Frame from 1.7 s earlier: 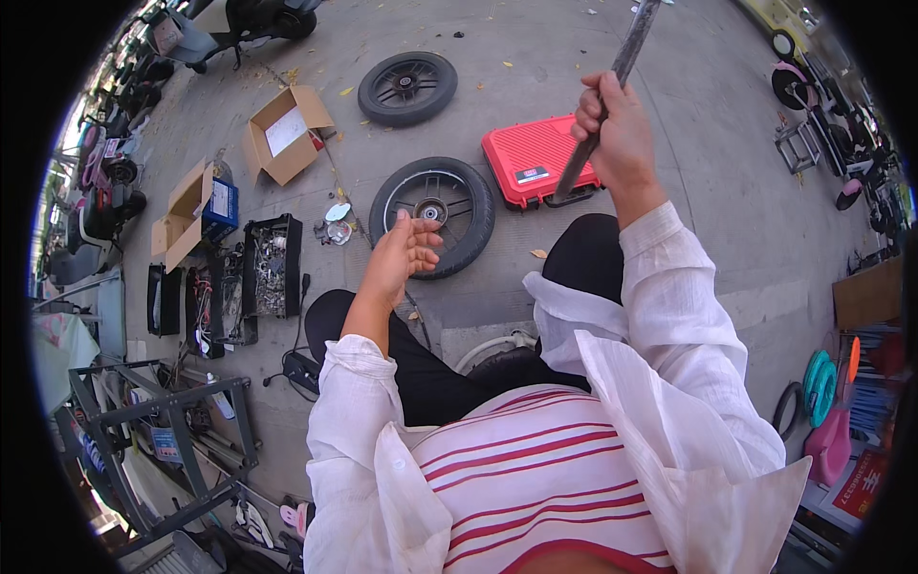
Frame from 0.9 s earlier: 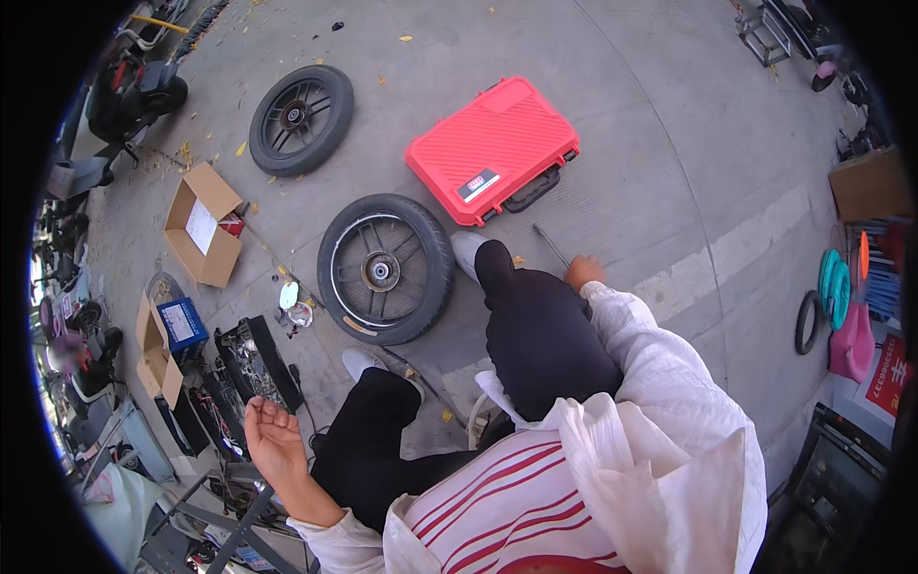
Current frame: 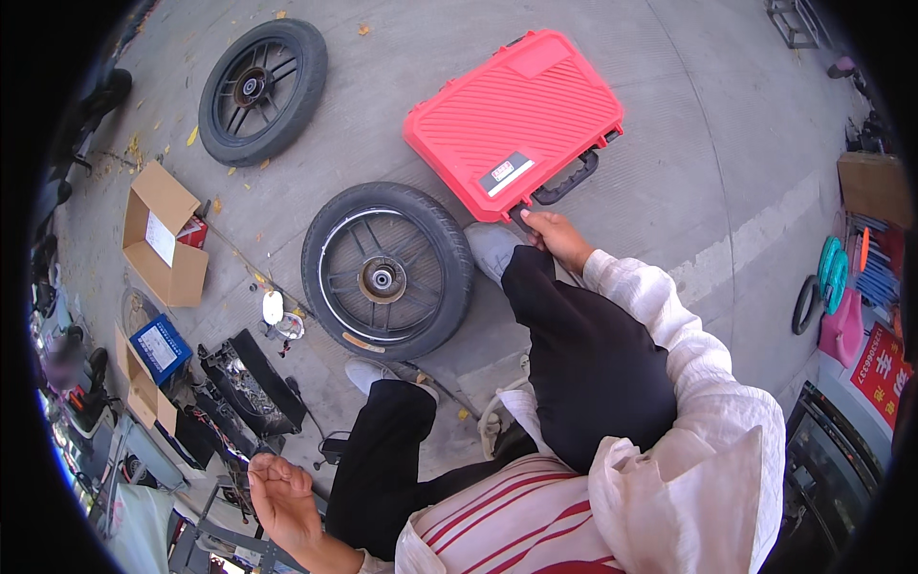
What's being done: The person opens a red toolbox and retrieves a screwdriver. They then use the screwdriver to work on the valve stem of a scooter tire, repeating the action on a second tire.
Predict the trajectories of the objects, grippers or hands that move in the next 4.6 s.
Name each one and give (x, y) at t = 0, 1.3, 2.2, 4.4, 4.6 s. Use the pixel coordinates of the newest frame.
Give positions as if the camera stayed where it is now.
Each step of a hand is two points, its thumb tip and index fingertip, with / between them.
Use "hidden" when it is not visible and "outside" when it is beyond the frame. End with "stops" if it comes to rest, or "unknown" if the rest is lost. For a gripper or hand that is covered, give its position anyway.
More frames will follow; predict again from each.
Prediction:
red and black toolbox: (515, 126) (527, 114) (513, 103) stops
left hand: (248, 471)/(265, 458) (262, 449)/(284, 434) (261, 458)/(279, 443) (270, 449)/(294, 438) (266, 450)/(289, 437)
right hand: (524, 211)/(525, 232) (649, 44)/(622, 52) (546, 207)/(555, 194) (488, 121)/(483, 114) (489, 122)/(486, 116)

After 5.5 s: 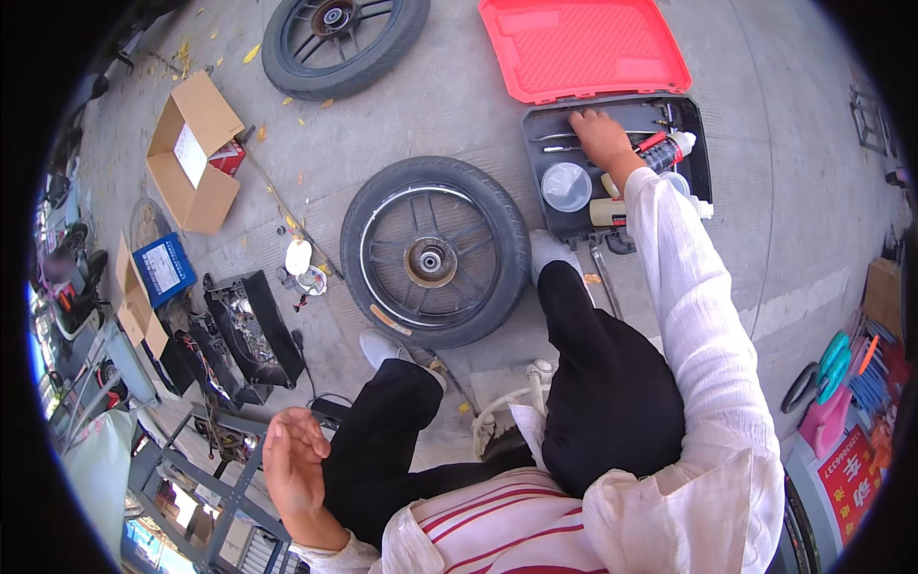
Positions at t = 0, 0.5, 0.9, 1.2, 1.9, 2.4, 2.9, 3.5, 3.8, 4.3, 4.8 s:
shiny flat metal tire lever: (600, 135) (695, 254) (666, 318) (666, 318) (666, 318) (666, 318) (666, 318) (666, 318) hidden hidden hidden
small red-handled screwdriver: (650, 142) (650, 142) (650, 142) (646, 143) (640, 149) (611, 162) (631, 164) (677, 173) (855, 445) (502, 372) (521, 359)
scooter wheel with silver-edged rim: (435, 254) (435, 254) (435, 254) (435, 254) (399, 238) (376, 236) stops
black scooter wheel with worn gray tire: (343, 26) (343, 26) (343, 26) (343, 26) (343, 26) (343, 26) (349, 15) (442, 171) (473, 342) (487, 368) (488, 392)
left hand: (272, 422)/(301, 412) (307, 409)/(334, 405) (388, 387)/(407, 393) (432, 381)/(449, 392) (364, 303)/(372, 303) (304, 100)/(314, 115) (313, 54)/(326, 67) (415, 205)/(358, 213) (448, 344)/(393, 336) (457, 390)/(419, 334) (487, 410)/(434, 355)
right hand: (584, 131)/(579, 120) (692, 244)/(696, 237) (711, 205)/(717, 198) (644, 150)/(650, 138) (648, 159)/(648, 155) (624, 175)/(619, 173) (638, 179)/(635, 178) (680, 187)/(664, 180) (838, 406)/(836, 381) (485, 377)/(473, 345) (505, 367)/(474, 339)

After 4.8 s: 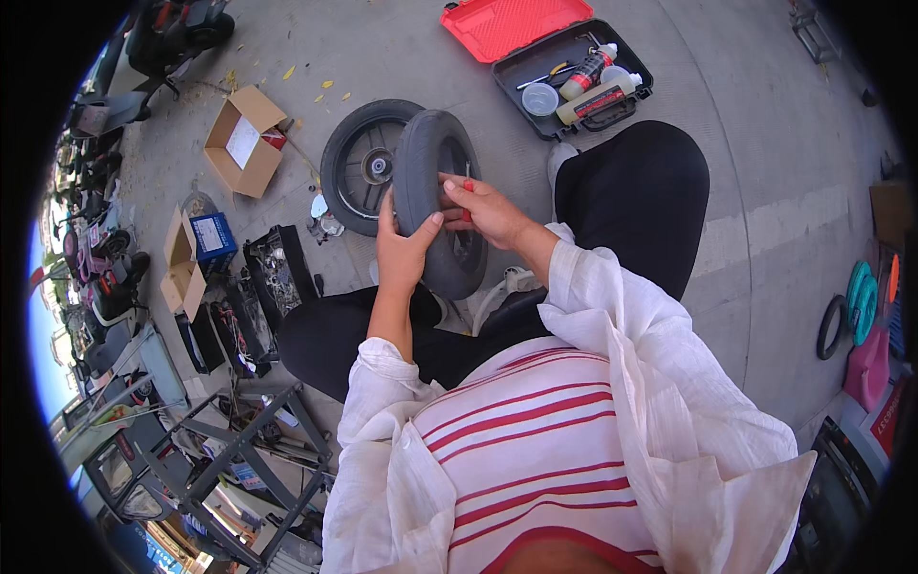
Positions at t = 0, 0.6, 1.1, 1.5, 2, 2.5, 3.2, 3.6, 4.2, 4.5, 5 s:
small red-handled screwdriver: (468, 187) (470, 214) (475, 188) (466, 185) (466, 217) (470, 236) (474, 184) (476, 192) (471, 195) (466, 208) (467, 217)
left hand: (440, 215)/(404, 189) (418, 209)/(395, 192) (442, 227)/(419, 213) (431, 234)/(432, 222) (441, 236)/(446, 224) (434, 237)/(442, 229) (427, 224)/(439, 219) (422, 219)/(437, 216) (419, 219)/(435, 216) (420, 220)/(435, 217) (425, 225)/(437, 220)
right hand: (451, 182)/(434, 181) (464, 226)/(473, 219) (465, 185)/(477, 194) (456, 181)/(471, 187) (450, 207)/(465, 222) (445, 220)/(450, 235) (470, 172)/(472, 184) (467, 185)/(476, 188) (464, 195)/(471, 191) (464, 204)/(472, 204) (457, 213)/(473, 230)

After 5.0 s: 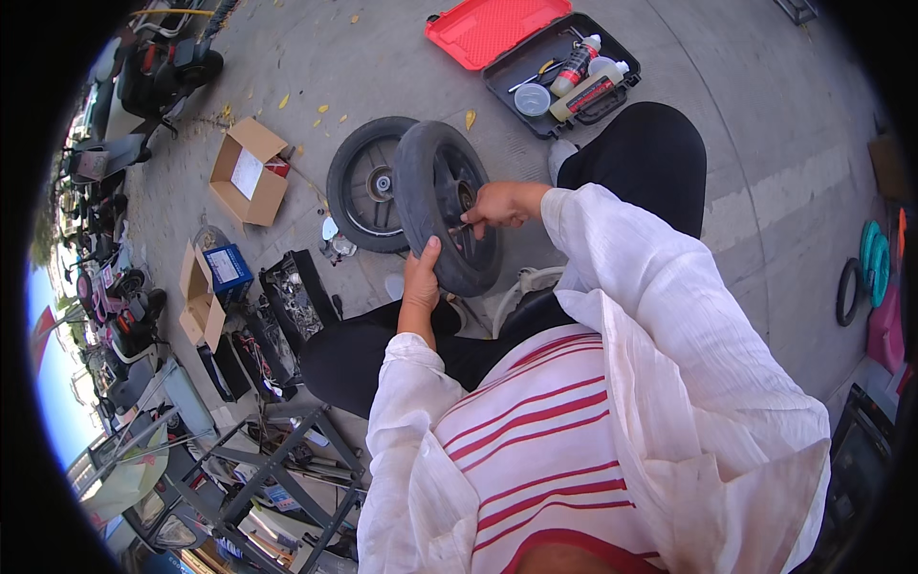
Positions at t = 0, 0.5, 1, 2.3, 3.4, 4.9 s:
small red-handled screwdriver: (473, 224) (469, 228) (468, 228) (477, 231) (463, 224) (480, 260)
black scooter wheel with worn gray tire: (449, 208) (449, 211) (451, 210) (452, 209) (445, 208) (453, 232)
left hand: (433, 236)/(445, 231) (434, 241)/(445, 234) (439, 244)/(448, 236) (450, 246)/(460, 238) (412, 236)/(434, 229) (473, 261)/(475, 266)
right hand: (463, 221)/(480, 236) (467, 233)/(479, 231) (477, 226)/(476, 223) (480, 238)/(475, 233) (466, 224)/(465, 222) (482, 265)/(495, 269)

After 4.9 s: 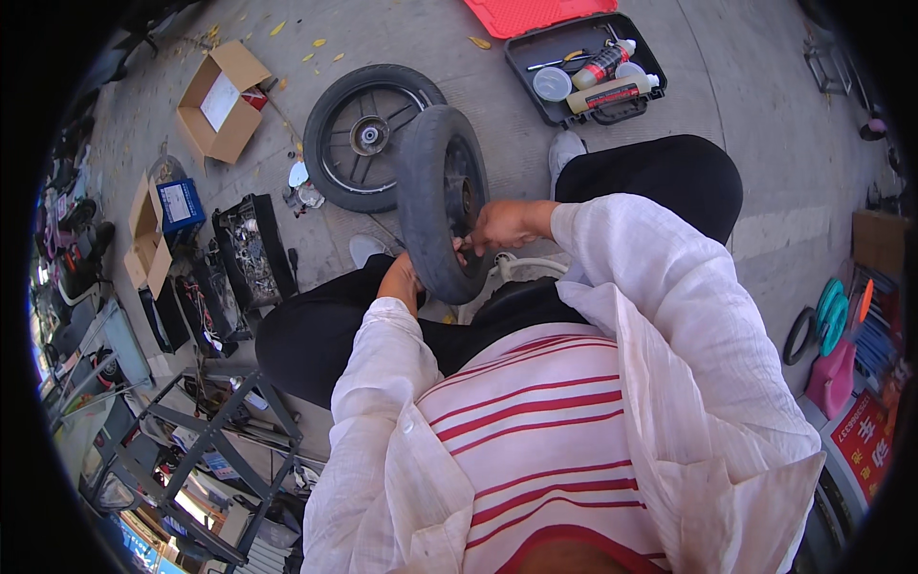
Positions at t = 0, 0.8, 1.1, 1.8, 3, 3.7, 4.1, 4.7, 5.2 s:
small red-handled screwdriver: (469, 240) (470, 242) (469, 231) (470, 223) (486, 220) (495, 225) (483, 229) stops
black scooter wheel with worn gray tire: (443, 204) (447, 205) (447, 203) (448, 203) (451, 200) (461, 199) (455, 201) (456, 202) (463, 197)
right hand: (471, 247)/(483, 252) (479, 247)/(482, 237) (464, 231)/(474, 236) (461, 222)/(481, 233) (488, 202)/(497, 211) (483, 221)/(498, 231) (479, 227)/(491, 226) (472, 239)/(482, 233) (474, 240)/(490, 227)

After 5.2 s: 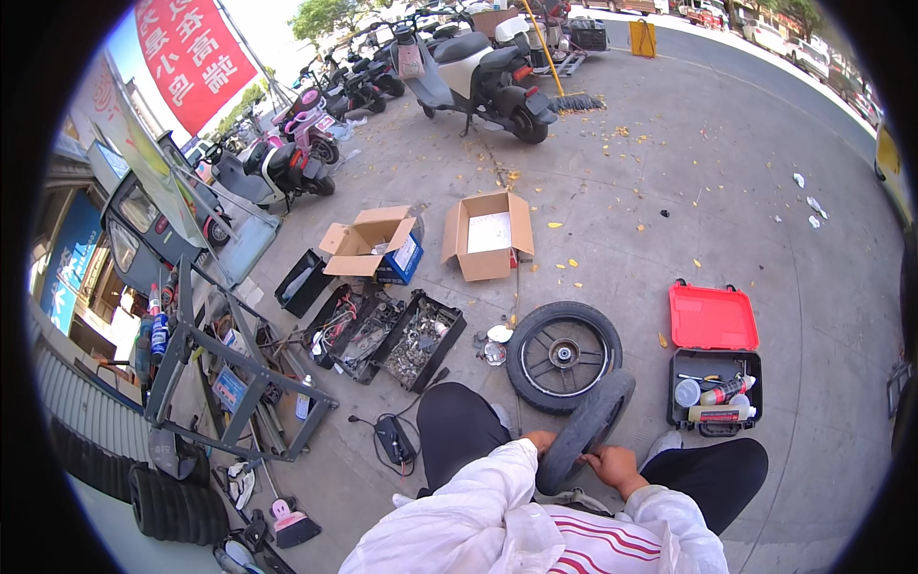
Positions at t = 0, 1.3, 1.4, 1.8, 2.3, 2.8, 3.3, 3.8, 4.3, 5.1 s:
small red-handled screwdriver: (588, 459) (594, 452) (596, 452) (594, 449) (596, 439) (594, 437) (597, 434) stops
black scooter wheel with worn gray tire: (587, 432) (584, 427) (585, 427) (583, 428) (582, 423) (590, 421) stops
left hand: (566, 461)/(568, 459) (579, 452)/(578, 455) (580, 451)/(580, 455) (580, 447)/(581, 453) (562, 422)/(571, 433) (570, 411)/(575, 418) stops
right hand: (583, 458)/(595, 458) (601, 439)/(601, 447) (602, 439)/(602, 447) (601, 439)/(602, 443) (598, 430)/(601, 433) (602, 423)/(602, 428) (607, 423)/(608, 432) stops

